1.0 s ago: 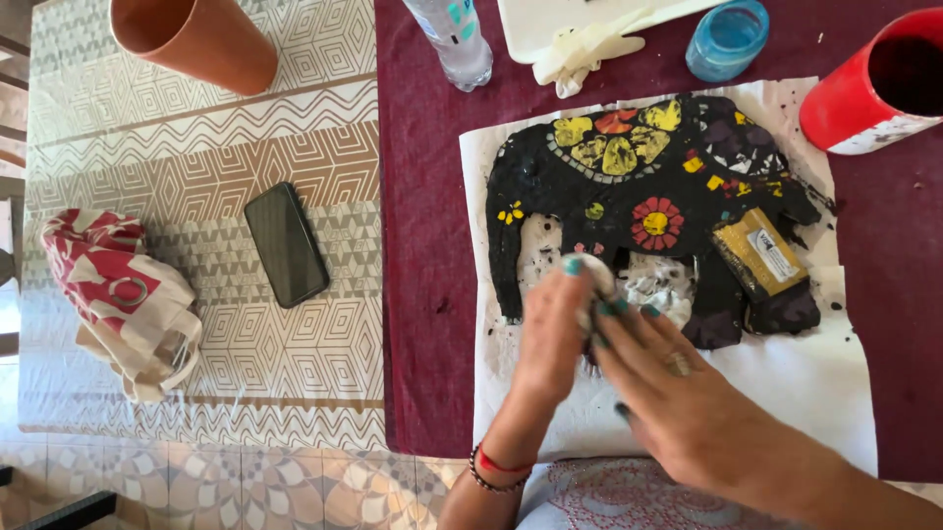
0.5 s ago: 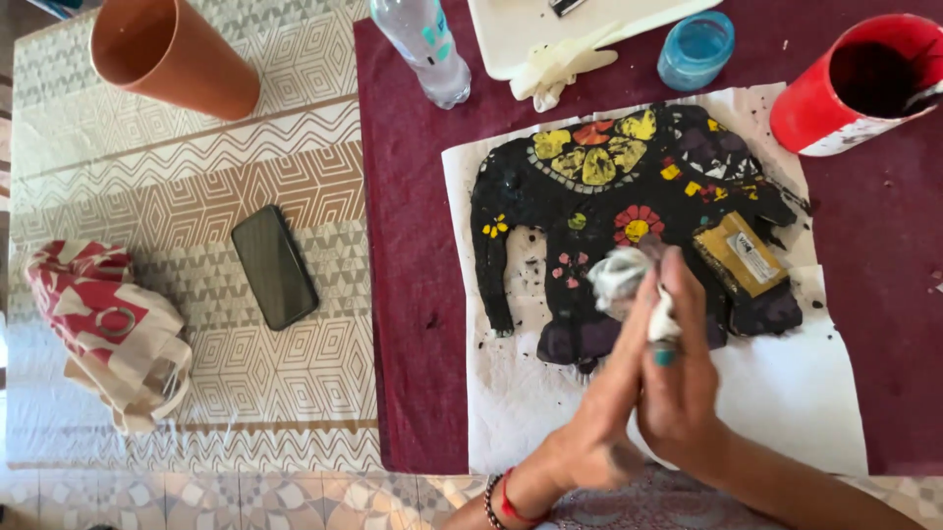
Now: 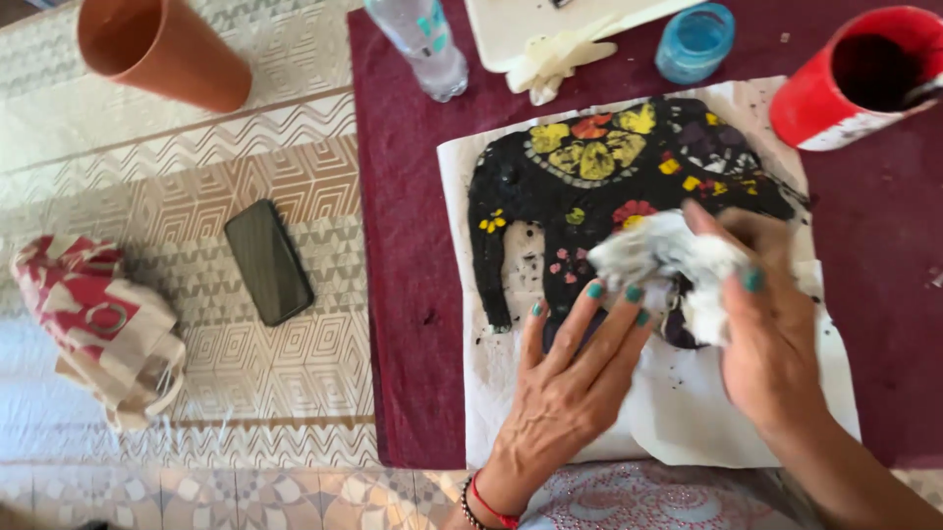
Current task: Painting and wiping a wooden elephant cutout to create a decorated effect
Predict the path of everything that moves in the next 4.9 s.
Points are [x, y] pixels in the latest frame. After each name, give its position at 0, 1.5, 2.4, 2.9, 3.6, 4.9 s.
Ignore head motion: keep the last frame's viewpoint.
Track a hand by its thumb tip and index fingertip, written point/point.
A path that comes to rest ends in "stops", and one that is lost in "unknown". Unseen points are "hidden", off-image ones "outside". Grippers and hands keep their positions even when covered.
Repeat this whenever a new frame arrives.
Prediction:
paint-stained white cloth: [681, 265] [674, 346] [709, 436] [672, 408] [663, 375] [642, 353]
left hand: [639, 364]/[652, 324] [699, 392]/[686, 303] [641, 435]/[598, 427] [635, 436]/[661, 417] [655, 483]/[688, 444] [636, 348]/[643, 343]
right hand: [728, 275]/[698, 215] [725, 369]/[703, 366] [757, 439]/[786, 442] [715, 393]/[693, 355] [704, 455]/[697, 394] [650, 413]/[632, 388]

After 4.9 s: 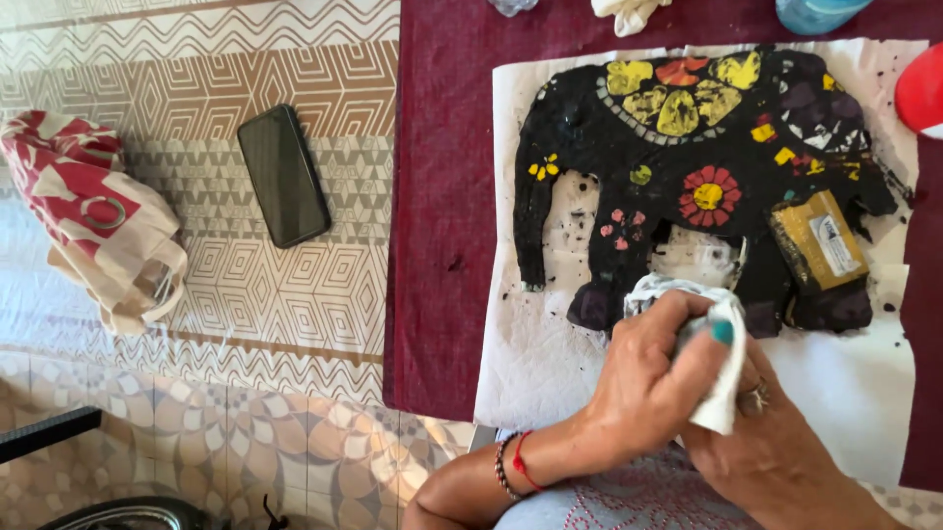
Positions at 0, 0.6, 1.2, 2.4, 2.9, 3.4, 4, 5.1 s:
paint-stained white cloth: [704, 336] [761, 322] [822, 368] [704, 339] [713, 349] [713, 357] [714, 312] [720, 297]
left hand: [716, 332]/[716, 326] [724, 351]/[761, 351] outside/[833, 442] [712, 375]/[716, 345] [711, 367]/[719, 346] [695, 397]/[710, 363] [670, 320]/[684, 334] [727, 349]/[752, 316]
right hand: [692, 399]/[677, 369] [727, 391]/[699, 360] [758, 407]/[760, 438] [689, 376]/[665, 364] [640, 514]/[659, 405] [671, 485]/[689, 403] outside/[765, 328] [740, 346]/[747, 298]

